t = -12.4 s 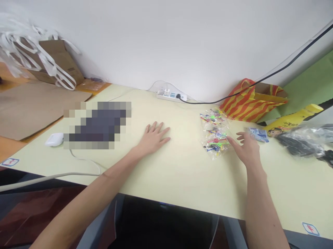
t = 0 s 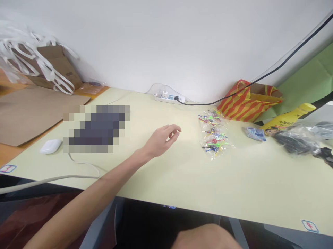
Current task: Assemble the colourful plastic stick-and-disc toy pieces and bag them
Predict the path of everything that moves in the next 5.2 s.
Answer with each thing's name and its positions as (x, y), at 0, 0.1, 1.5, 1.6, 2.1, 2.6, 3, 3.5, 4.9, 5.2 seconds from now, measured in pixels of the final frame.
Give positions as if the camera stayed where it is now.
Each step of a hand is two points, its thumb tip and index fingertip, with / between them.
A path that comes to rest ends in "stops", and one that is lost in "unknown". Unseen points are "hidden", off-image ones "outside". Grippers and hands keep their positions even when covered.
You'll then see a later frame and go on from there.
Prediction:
clear plastic toy bag: (215, 147) (215, 147) (196, 156) (196, 155) (189, 147) (171, 146) (172, 144) (175, 149) (148, 125) (147, 127)
green stick-and-disc toy piece: hidden hidden hidden hidden hidden hidden (172, 145) (184, 150) stops
red stick-and-disc toy piece: hidden hidden hidden hidden hidden (169, 144) (172, 142) (186, 143) stops
left hand: (177, 134)/(180, 134) (182, 132)/(183, 133) (197, 169)/(206, 142) (193, 163)/(203, 140) (183, 151)/(196, 133) (161, 148)/(177, 138) (161, 143)/(181, 134) (163, 146)/(183, 138) (143, 130)/(150, 117) (148, 131)/(151, 116)

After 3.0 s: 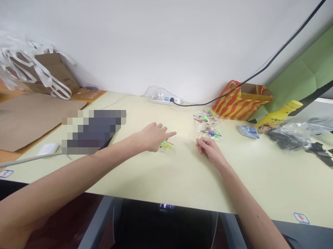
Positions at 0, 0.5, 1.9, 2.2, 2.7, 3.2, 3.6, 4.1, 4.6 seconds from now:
clear plastic toy bag: (164, 144) (166, 148) (141, 126) (140, 128) (136, 126) stops
black toy stick: hidden hidden (168, 136) (168, 136) (168, 136) (170, 138) (172, 141) (172, 139) (172, 136)
green stick-and-disc toy piece: (165, 145) (177, 149) (177, 149) (177, 149) (177, 149) (180, 147) (183, 146) (186, 145) hidden
red stick-and-disc toy piece: (168, 142) (181, 143) (181, 143) (181, 143) (181, 143) (185, 141) (182, 141) hidden hidden
left hand: (156, 144)/(175, 134) (158, 147)/(177, 138) (139, 132)/(145, 119) (144, 133)/(147, 118) (156, 129)/(161, 124) (166, 138)/(169, 140) (169, 142)/(170, 143) (177, 141)/(176, 144) (171, 139)/(175, 137)
right hand: (196, 139)/(197, 147) (188, 146)/(187, 145) (186, 148)/(184, 145) (186, 148)/(184, 145) (187, 147)/(185, 142) (163, 156)/(160, 147) (177, 155)/(171, 156) (179, 144)/(177, 144) (174, 139)/(173, 133)

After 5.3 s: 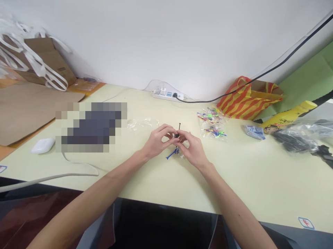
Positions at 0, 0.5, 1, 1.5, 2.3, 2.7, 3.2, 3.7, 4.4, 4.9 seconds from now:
black toy stick: (179, 131) (180, 135) (178, 135) (180, 138) (183, 138) (172, 137) (163, 141) (164, 140) (167, 142) (167, 142)
black toy disc: (176, 136) (177, 137) (176, 134) (176, 137) (169, 133) (161, 135) (161, 136) hidden hidden hidden
blue stick-and-disc toy piece: (174, 153) (174, 153) (174, 153) (174, 153) (174, 153) (174, 153) (174, 153) (174, 152) (176, 139) (176, 139)
left hand: (178, 139)/(178, 135) (177, 141)/(178, 138) (176, 139)/(179, 134) (178, 142)/(180, 138) (171, 136)/(172, 132) (163, 138)/(166, 135) (164, 141)/(167, 134) (168, 144)/(167, 140) (177, 143)/(180, 136) (177, 143)/(179, 137)
right hand: (176, 142)/(174, 133) (178, 145)/(175, 137) (179, 140)/(180, 132) (179, 138)/(180, 139) (182, 137)/(184, 138) (170, 137)/(175, 130) (163, 135)/(169, 133) (175, 156)/(179, 152) (179, 144)/(176, 140) (182, 142)/(177, 134)

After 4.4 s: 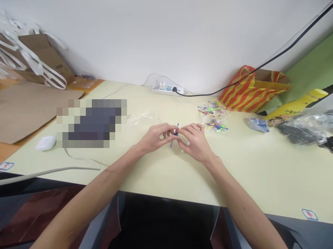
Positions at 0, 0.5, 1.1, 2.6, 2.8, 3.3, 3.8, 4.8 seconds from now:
left hand: (176, 137)/(179, 130) (176, 137)/(178, 131) (177, 138)/(179, 131) (176, 136)/(179, 130) (175, 137)/(180, 132) (175, 134)/(176, 130) (178, 139)/(179, 135) (180, 142)/(181, 135)
right hand: (178, 138)/(175, 134) (182, 136)/(176, 128) (179, 131)/(174, 133) (178, 135)/(178, 130) (178, 136)/(177, 132) (177, 136)/(177, 130) (179, 134)/(178, 133) (181, 136)/(181, 134)

